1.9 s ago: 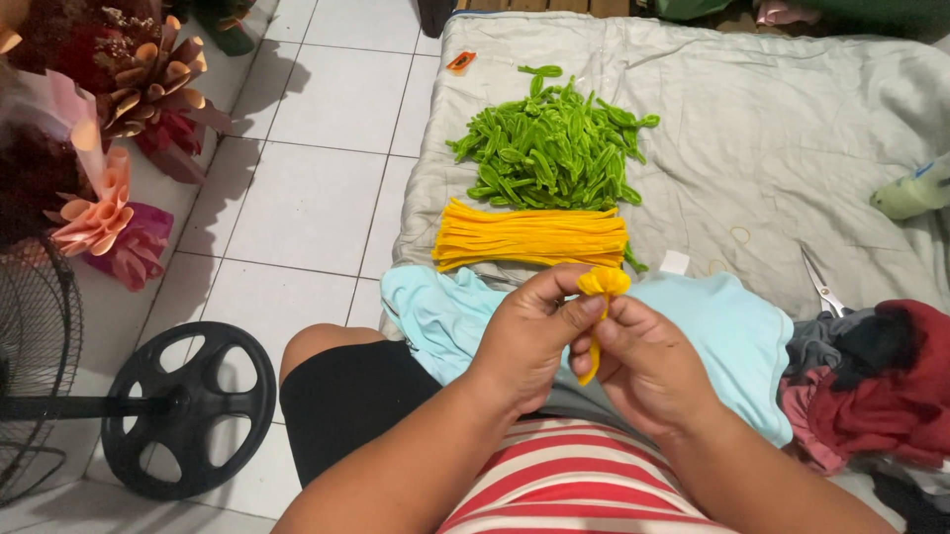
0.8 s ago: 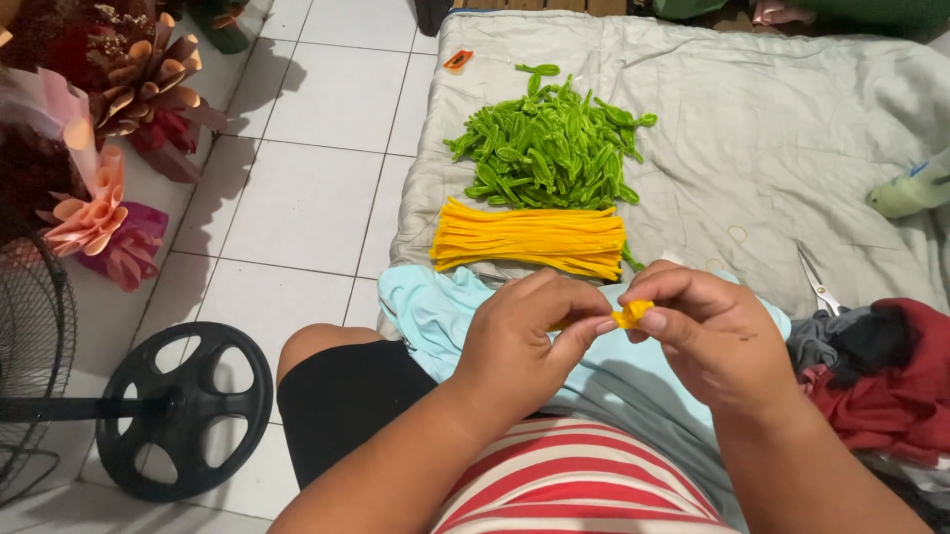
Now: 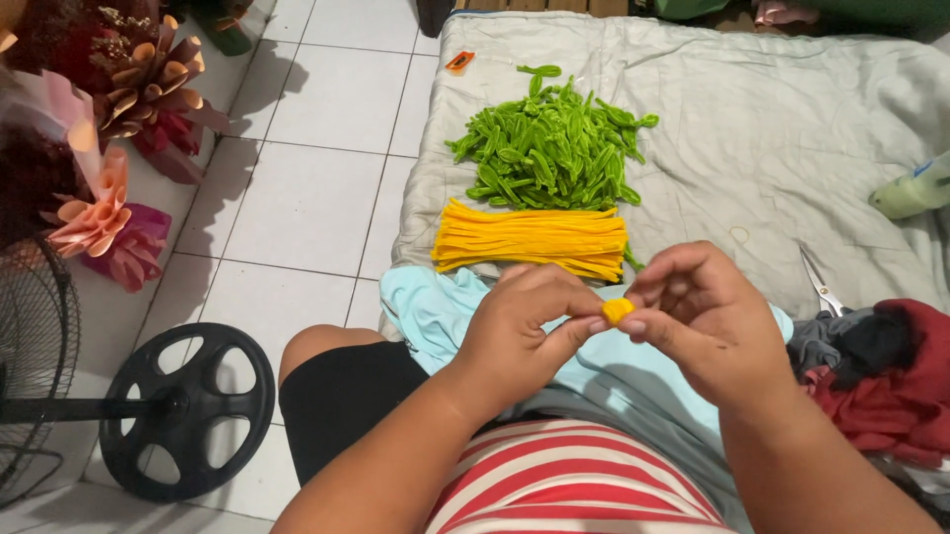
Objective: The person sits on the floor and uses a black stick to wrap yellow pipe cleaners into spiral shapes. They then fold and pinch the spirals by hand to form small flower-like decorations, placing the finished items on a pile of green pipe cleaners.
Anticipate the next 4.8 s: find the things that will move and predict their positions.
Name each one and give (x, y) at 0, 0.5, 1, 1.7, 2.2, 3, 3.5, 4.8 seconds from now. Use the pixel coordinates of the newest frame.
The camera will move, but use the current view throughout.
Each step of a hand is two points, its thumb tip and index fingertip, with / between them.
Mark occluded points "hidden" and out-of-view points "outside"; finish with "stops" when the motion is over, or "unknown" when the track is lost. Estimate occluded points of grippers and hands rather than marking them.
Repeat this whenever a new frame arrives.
yellow pipe cleaner flower: (617, 310) (619, 326) (620, 354) (626, 347) (621, 342) (631, 362) (639, 361) (627, 366)
left hand: (606, 323)/(603, 321) (616, 341)/(610, 280) (605, 352)/(619, 335) (617, 358)/(590, 348) (607, 353)/(598, 311) (616, 374)/(634, 339) (603, 364)/(619, 351) (610, 372)/(605, 358)
right hand: (629, 323)/(650, 279) (635, 339)/(643, 319) (648, 367)/(648, 352) (638, 395)/(652, 368) (630, 403)/(640, 367) (654, 368)/(642, 344) (661, 366)/(652, 354) (650, 392)/(641, 368)

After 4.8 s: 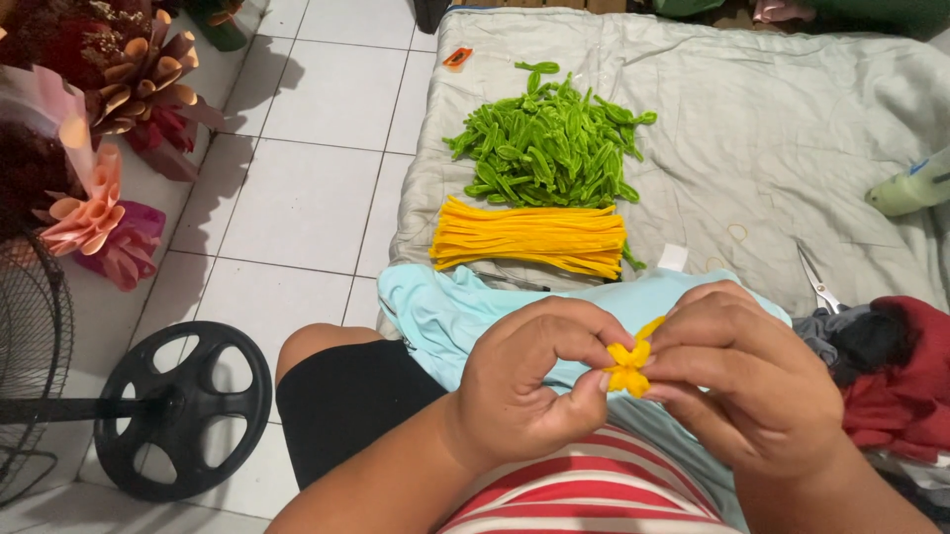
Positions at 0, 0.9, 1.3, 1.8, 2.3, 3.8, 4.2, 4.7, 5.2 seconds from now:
yellow pipe cleaner flower: (628, 366) (634, 344) (629, 346) (626, 357) (628, 370) (619, 361) (619, 373) (619, 365) (609, 330)
left hand: (611, 372)/(606, 358) (620, 361)/(617, 346) (603, 351)/(614, 342) (595, 368)/(613, 357) (602, 359)/(617, 364) (595, 359)/(627, 324) (599, 360)/(623, 355) (607, 367)/(619, 351) (612, 351)/(600, 321)
right hand: (651, 392)/(642, 368) (667, 360)/(656, 344) (658, 358)/(643, 344) (652, 362)/(645, 335) (650, 376)/(643, 348) (648, 377)/(676, 364) (666, 387)/(687, 358) (648, 380)/(646, 362) (630, 359)/(625, 343)

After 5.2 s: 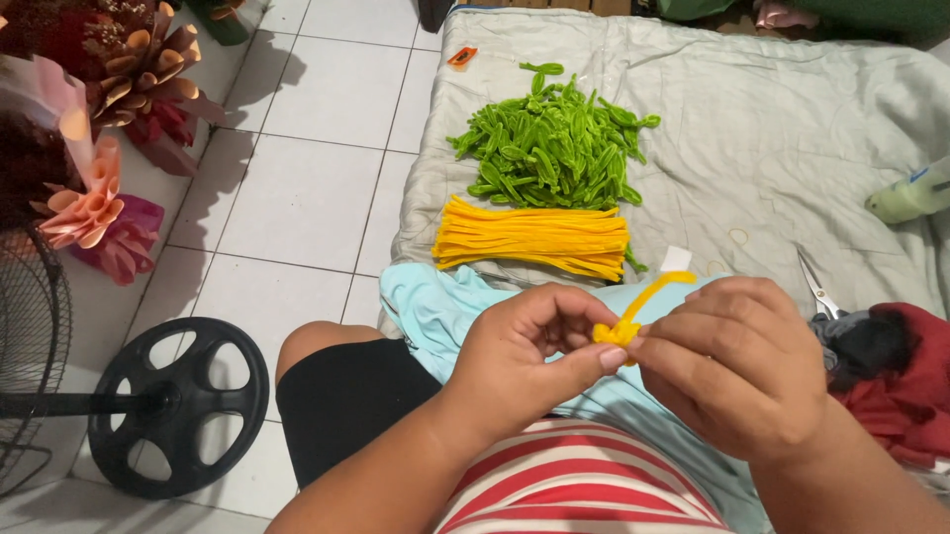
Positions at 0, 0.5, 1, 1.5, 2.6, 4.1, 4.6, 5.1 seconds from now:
yellow pipe cleaner flower: (619, 334) (611, 346) (604, 338) (611, 323) (605, 319) (598, 297) (604, 315) (606, 320)
left hand: (621, 356)/(610, 325) (618, 365)/(613, 340) (607, 352)/(612, 331) (618, 342)/(621, 322) (605, 322)/(612, 307) (597, 303)/(592, 288) (609, 320)/(612, 303) (607, 324)/(606, 310)
right hand: (641, 364)/(635, 348) (645, 367)/(634, 348) (626, 345)/(635, 338) (652, 345)/(640, 328) (619, 328)/(625, 328) (631, 332)/(642, 305) (625, 321)/(630, 311) (622, 326)/(626, 317)

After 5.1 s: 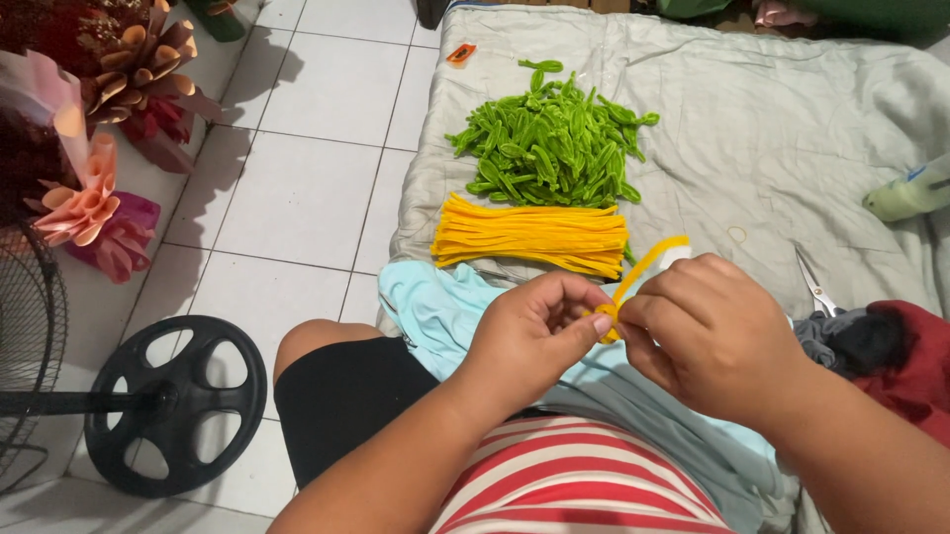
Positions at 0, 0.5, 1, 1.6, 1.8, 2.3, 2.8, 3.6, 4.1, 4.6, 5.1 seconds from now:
right hand: (623, 324)/(627, 315) (627, 321)/(636, 323) (617, 313)/(618, 319) (627, 329)/(620, 307) (623, 329)/(624, 318) (621, 335)/(626, 314) (618, 330)/(618, 313) (635, 313)/(631, 320) (642, 332)/(630, 306) (628, 324)/(636, 322) (626, 331)/(632, 314)

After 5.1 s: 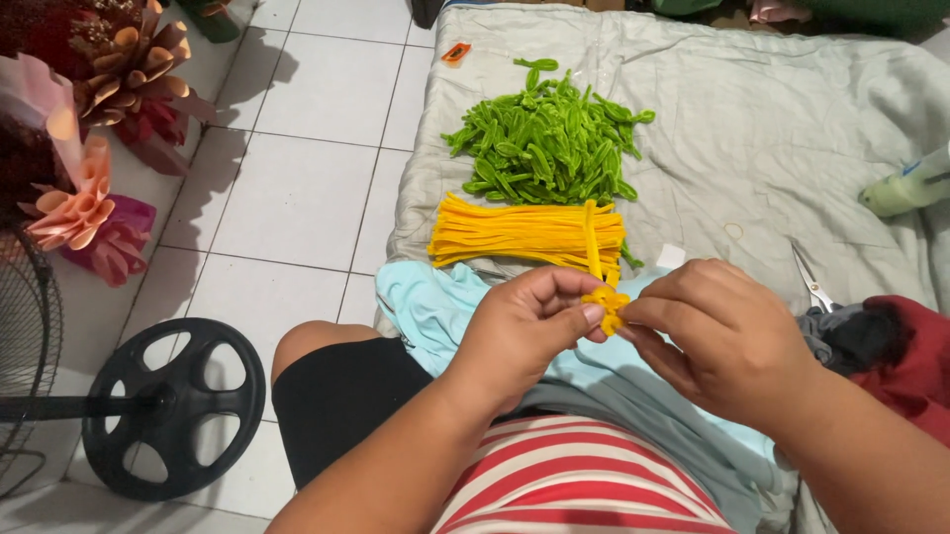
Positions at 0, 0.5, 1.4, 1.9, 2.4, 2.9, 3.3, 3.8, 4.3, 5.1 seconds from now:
yellow pipe cleaner flower: (606, 307) (610, 308) (595, 294) (592, 292) (602, 306) (599, 309) (605, 315) (615, 314) (601, 297) (597, 317)
right hand: (621, 329)/(627, 312) (626, 322)/(632, 309) (613, 299)/(614, 300) (631, 289)/(629, 286) (617, 312)/(625, 302) (618, 316)/(622, 304) (619, 320)/(619, 312) (621, 309)/(624, 320) (619, 319)/(632, 294) (616, 318)/(611, 317)

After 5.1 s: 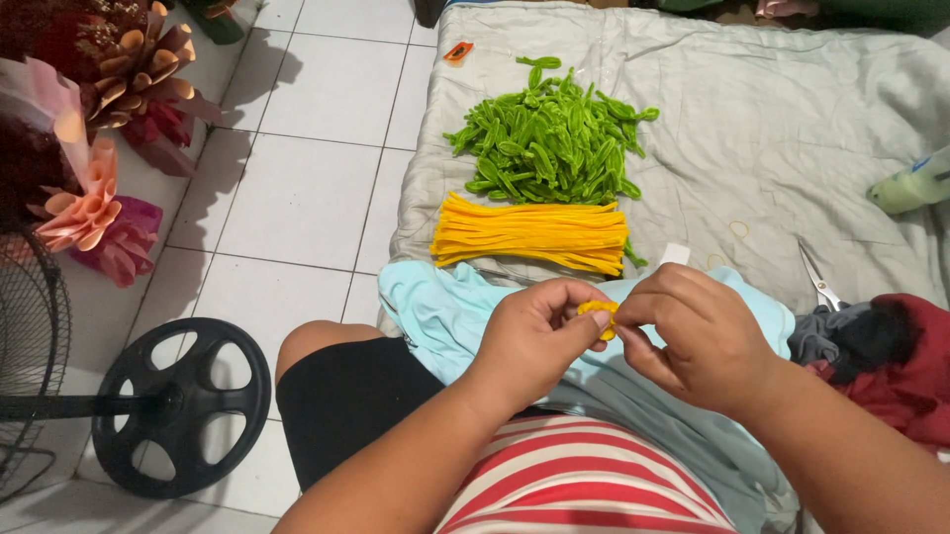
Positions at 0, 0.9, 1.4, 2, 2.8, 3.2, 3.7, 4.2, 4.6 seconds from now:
yellow pipe cleaner flower: (598, 316) (599, 293) (600, 309) (596, 293) (613, 306) (610, 309) (571, 285) (595, 295) (612, 285)
left hand: (601, 316)/(607, 302) (597, 300)/(600, 283) (582, 297)/(600, 301) (586, 289)/(590, 280) (588, 275)/(618, 287) (613, 299)/(612, 313) (566, 274)/(574, 284) (592, 287)/(601, 292) (578, 282)/(603, 284)
right hand: (617, 317)/(612, 316) (638, 300)/(629, 297) (614, 300)/(616, 307) (625, 300)/(614, 282) (609, 335)/(595, 309) (591, 339)/(586, 310) (565, 329)/(571, 301) (571, 315)/(574, 293) (603, 294)/(579, 296)

